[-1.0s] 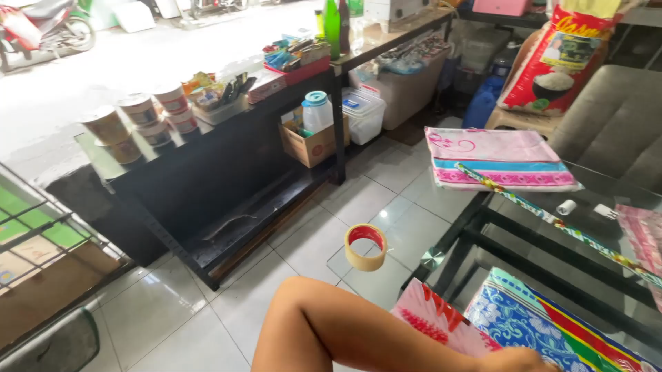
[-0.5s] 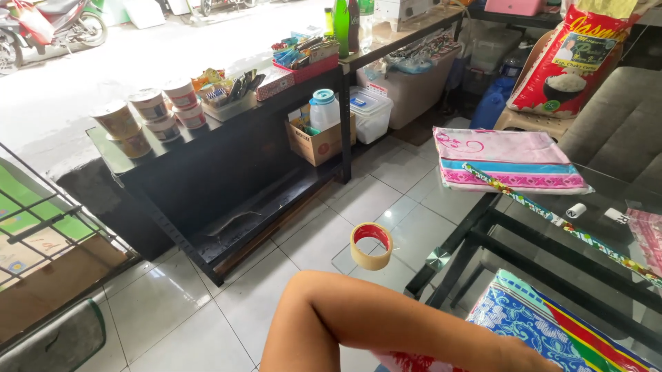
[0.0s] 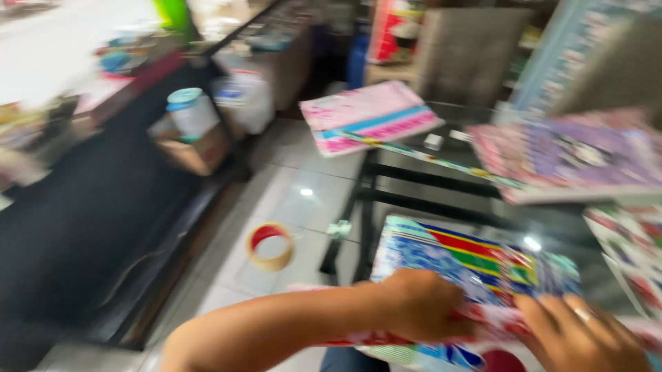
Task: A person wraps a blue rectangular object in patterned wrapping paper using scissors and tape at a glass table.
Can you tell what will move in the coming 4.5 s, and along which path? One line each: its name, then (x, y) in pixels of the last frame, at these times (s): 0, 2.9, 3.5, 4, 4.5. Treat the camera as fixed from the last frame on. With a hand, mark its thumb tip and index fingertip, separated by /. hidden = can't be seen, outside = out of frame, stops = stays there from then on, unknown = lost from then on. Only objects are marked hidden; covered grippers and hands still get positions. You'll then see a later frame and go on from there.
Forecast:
pink wrapping paper with red trees: (486, 322) (468, 315) (479, 305) (510, 319) (471, 334)
left hand: (478, 327)/(449, 314) (433, 325)/(422, 279) (375, 295)/(370, 291) (397, 321)/(397, 316) (445, 329)/(431, 309)
right hand: (538, 314)/(524, 304) (535, 357)/(547, 327) outside/(602, 307) outside (499, 370)/(493, 320)

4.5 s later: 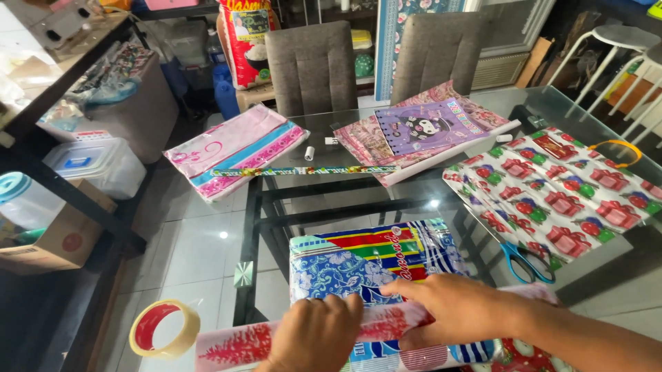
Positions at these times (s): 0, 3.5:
pink wrapping paper with red trees: (378, 325) (306, 265)
left hand: (359, 331)/(341, 318) (369, 268)/(370, 244)

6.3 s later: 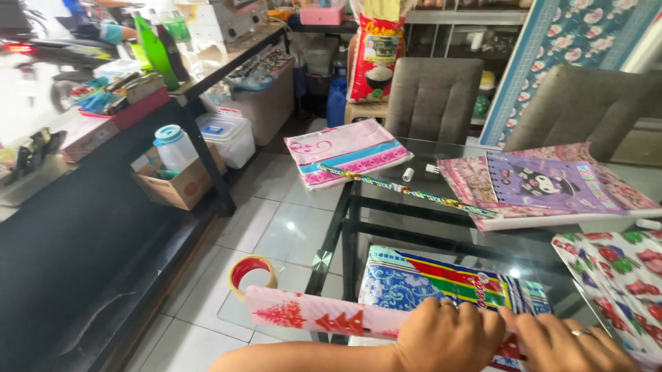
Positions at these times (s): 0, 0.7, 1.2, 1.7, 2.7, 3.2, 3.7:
pink wrapping paper with red trees: (388, 323) (487, 299) (446, 313) (392, 225) (453, 285) (443, 255) (432, 305)
blue floral plastic-wrapped package: (455, 295) (455, 295) (455, 295) (470, 344) outside (661, 371) outside
left hand: (485, 317)/(472, 325) (409, 311)/(414, 311) (363, 290)/(365, 298) (340, 248)/(344, 243) (392, 331)/(406, 333) (404, 280)/(416, 282) outside
right hand: (506, 310)/(538, 340) (570, 306)/(642, 252) (518, 337)/(524, 293) outside outside unknown

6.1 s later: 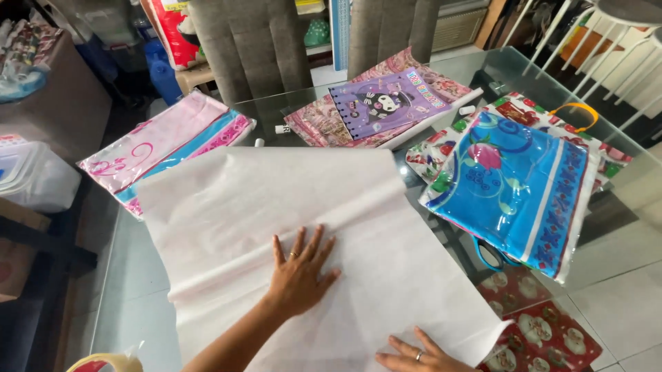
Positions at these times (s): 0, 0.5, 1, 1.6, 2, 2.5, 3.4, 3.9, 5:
pink wrapping paper with red trees: (310, 258) (321, 265) (308, 262) (303, 265) (248, 286) (258, 213) (317, 309) (321, 281) (311, 296)
blue floral plastic-wrapped package: (514, 188) (514, 188) (514, 188) (519, 188) (390, 209) (305, 286) (299, 251) stops
left hand: (338, 271)/(334, 237) (326, 231)/(324, 206) (358, 287)/(334, 256) (382, 323)/(349, 263) (375, 323)/(374, 282) (340, 305)/(317, 290) (252, 315)/(246, 331) (302, 299)/(302, 283) (345, 335)/(334, 290)

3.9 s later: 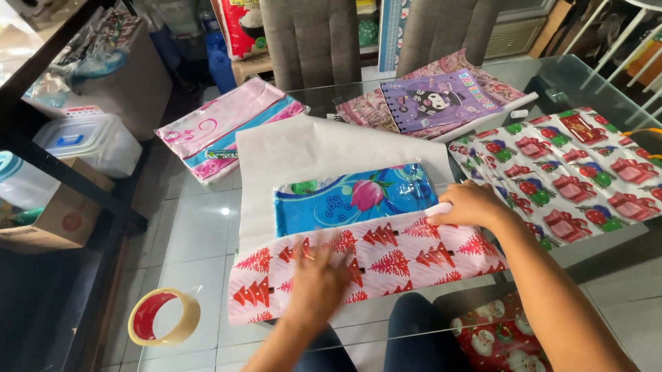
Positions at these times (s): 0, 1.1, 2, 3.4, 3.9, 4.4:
blue floral plastic-wrapped package: (354, 202) (352, 219) (356, 208) (354, 215) stops
left hand: (345, 264)/(346, 251) (384, 298)/(376, 260) (383, 278)/(376, 242) (320, 267)/(305, 240) (319, 266)/(304, 239) (334, 260)/(317, 234)
right hand: (428, 220)/(448, 217) (343, 204)/(351, 188) (350, 195)/(351, 188) (328, 246)/(328, 223) (324, 245)/(328, 222) (323, 241)/(328, 223)

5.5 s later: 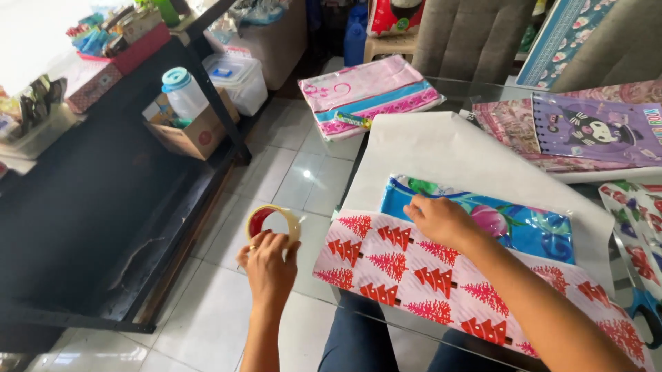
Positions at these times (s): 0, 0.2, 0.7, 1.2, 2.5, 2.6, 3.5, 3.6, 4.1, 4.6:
pink wrapping paper with red trees: (455, 263) (480, 281) stops
roll of clear tape with red core: (273, 227) (359, 229) (460, 250) (471, 260) outside outside outside outside outside outside
blue-handled scissors: (641, 303) (641, 303) (641, 303) (641, 303) (641, 303) (641, 303) outside outside outside outside
left hand: (301, 245)/(293, 245) (372, 256)/(370, 255) (461, 287)/(450, 284) (476, 299)/(445, 298) outside outside outside outside/(503, 368) outside/(468, 352) outside/(475, 359)
right hand: (409, 210)/(416, 217) (419, 204)/(412, 209) (484, 272)/(489, 271) (502, 287)/(505, 285) (505, 371)/outside outside outside outside outside outside

